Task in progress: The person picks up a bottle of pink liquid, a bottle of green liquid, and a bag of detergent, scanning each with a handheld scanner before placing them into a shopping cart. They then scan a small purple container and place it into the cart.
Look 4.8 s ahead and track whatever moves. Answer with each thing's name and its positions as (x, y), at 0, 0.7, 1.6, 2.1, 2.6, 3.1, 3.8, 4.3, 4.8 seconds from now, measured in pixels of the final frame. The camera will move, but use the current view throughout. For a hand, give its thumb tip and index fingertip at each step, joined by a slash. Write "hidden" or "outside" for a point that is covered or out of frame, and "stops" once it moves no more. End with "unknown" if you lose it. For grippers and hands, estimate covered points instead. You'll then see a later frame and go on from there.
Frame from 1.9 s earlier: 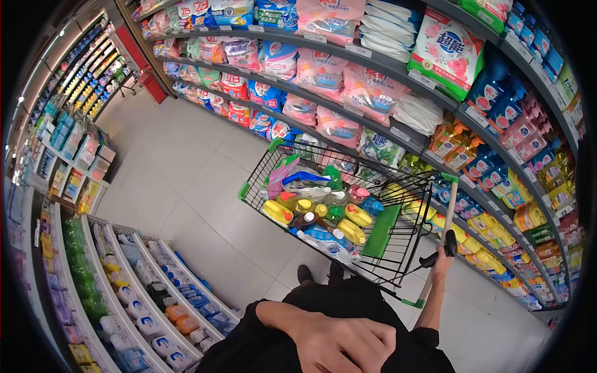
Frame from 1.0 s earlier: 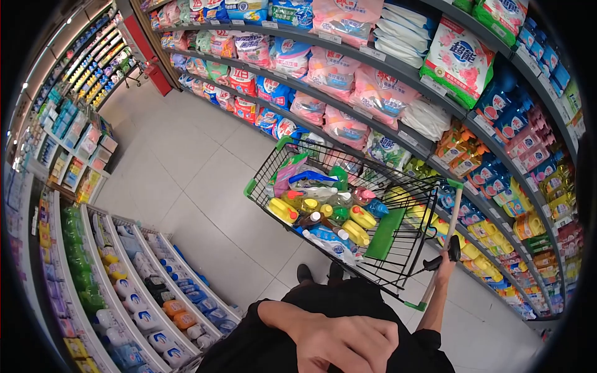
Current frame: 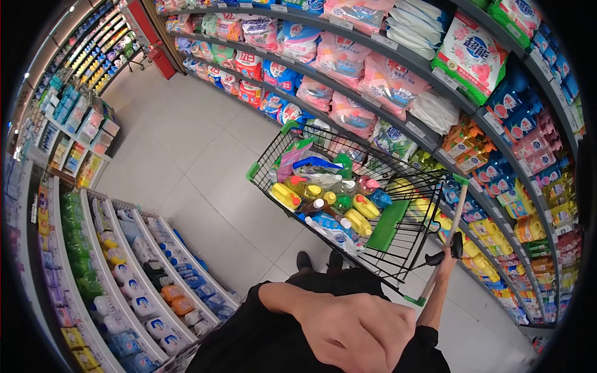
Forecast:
left hand: outside outside (363, 372)/outside outside outside (348, 372)/outside (372, 354)/outside (378, 362)/outside (372, 367)/outside

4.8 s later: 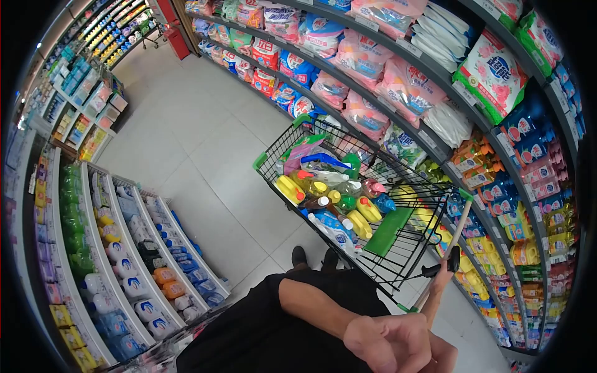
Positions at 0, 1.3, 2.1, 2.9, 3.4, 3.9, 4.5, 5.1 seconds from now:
black handheld barcode scanner: (451, 261) (453, 289) (457, 294) (464, 288) (468, 282) stops
left hand: outside (400, 349)/(387, 360) (349, 202)/(358, 177) (350, 217)/(340, 196) (360, 217)/(350, 206) (479, 267)/(492, 311) (540, 222)/(549, 278) (519, 193)/(529, 231)
right hand: (443, 259)/(447, 256) (445, 287)/(447, 285) (450, 291)/(450, 291) (458, 284)/(457, 285) (464, 279)/(463, 279) stops

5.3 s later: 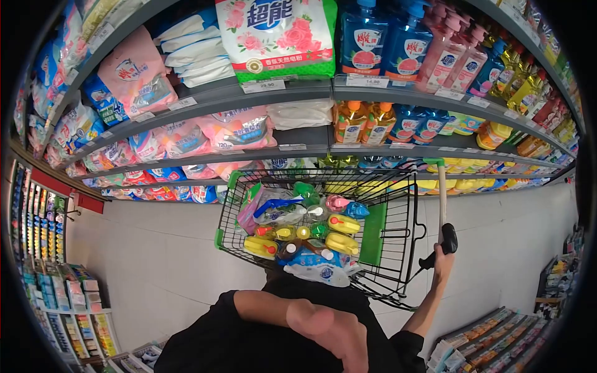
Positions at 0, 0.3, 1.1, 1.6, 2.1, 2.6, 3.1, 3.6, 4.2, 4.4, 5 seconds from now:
left hand: (308, 297)/outside (313, 328)/outside (321, 356)/outside (372, 350)/outside (372, 355)/outside (369, 365)/outside outside outside (374, 359)/outside outside outside

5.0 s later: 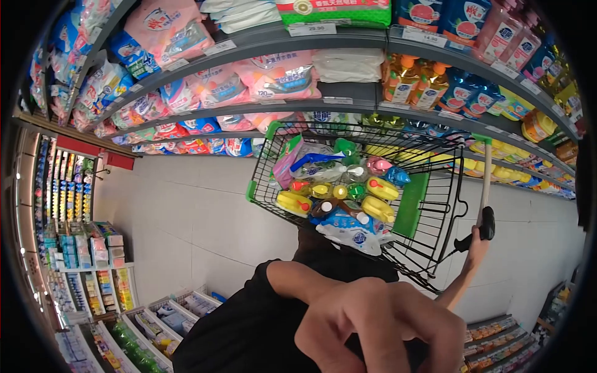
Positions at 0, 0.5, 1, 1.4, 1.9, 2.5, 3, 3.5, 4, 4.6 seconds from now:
black handheld barcode scanner: (485, 227) (484, 226) (484, 226) (485, 227) (485, 226) (490, 208) (447, 138) (249, 143) (129, 197) (112, 223)
left hand: outside (326, 370)/outside (293, 329)/(318, 333) (280, 315)/(319, 333) (278, 352)/(327, 344) (182, 362)/outside (130, 337)/(127, 356) (110, 245)/(107, 211) (109, 260)/(104, 234) (109, 270)/(112, 246)
right hand: (475, 228)/(477, 229) (475, 228)/(478, 227) (476, 227)/(478, 227) (475, 227)/(477, 227) (475, 227)/(477, 227) (479, 211)/(483, 204) (429, 144)/(420, 115) (239, 161)/(242, 143) (130, 207)/(135, 203) (113, 230)/(114, 226)

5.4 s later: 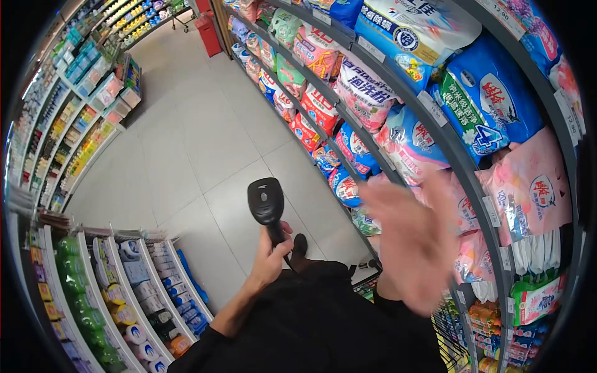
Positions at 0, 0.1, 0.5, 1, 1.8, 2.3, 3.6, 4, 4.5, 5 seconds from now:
black handheld barcode scanner: (267, 205) (265, 193) (245, 177) (232, 174) (233, 177) (243, 169) (237, 157) (248, 159) (272, 185) (326, 277)
left hand: (290, 243)/(286, 227) (288, 232)/(285, 216) (267, 209)/(264, 196) (253, 205)/(250, 194) (251, 208)/(249, 196) (257, 201)/(256, 190) (250, 186)/(249, 176) (256, 191)/(257, 179) (267, 220)/(271, 210) (322, 309)/(325, 299)
right hand: (410, 246)/(370, 200) (415, 261)/(360, 241) (481, 366)/(552, 226) outside/(467, 273) outside/(46, 172) (186, 282)/(133, 106) (264, 70)/(247, 56) (270, 84)/(258, 72) (142, 233)/(110, 206) outside

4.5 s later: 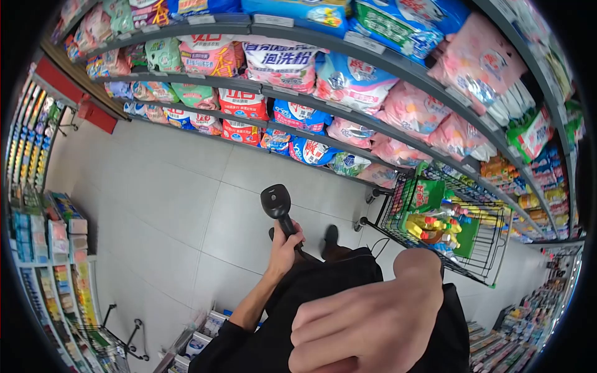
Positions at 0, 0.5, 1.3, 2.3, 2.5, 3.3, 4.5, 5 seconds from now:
black handheld barcode scanner: (277, 205) (378, 237) (459, 234) (502, 252) (502, 254) (501, 255) (496, 253) (498, 249)
white and green floral detergent bag: (530, 134) (530, 134) (530, 134) (530, 134) (526, 133) (527, 135) (505, 198) (485, 210)
left hand: (299, 236)/(294, 225) (393, 261)/(389, 253) (460, 257)/(459, 246) (544, 166)/(542, 159) (555, 141)/(551, 131) (538, 166)/(535, 164) (541, 201)/(536, 198) (510, 212)/(502, 219)
right hand: (315, 370)/outside (488, 327)/(491, 324) (495, 256)/(503, 241) (499, 251)/(498, 252) (500, 252)/(499, 252) (499, 252)/(498, 254) (494, 258)/(495, 254) (497, 257)/(497, 254)

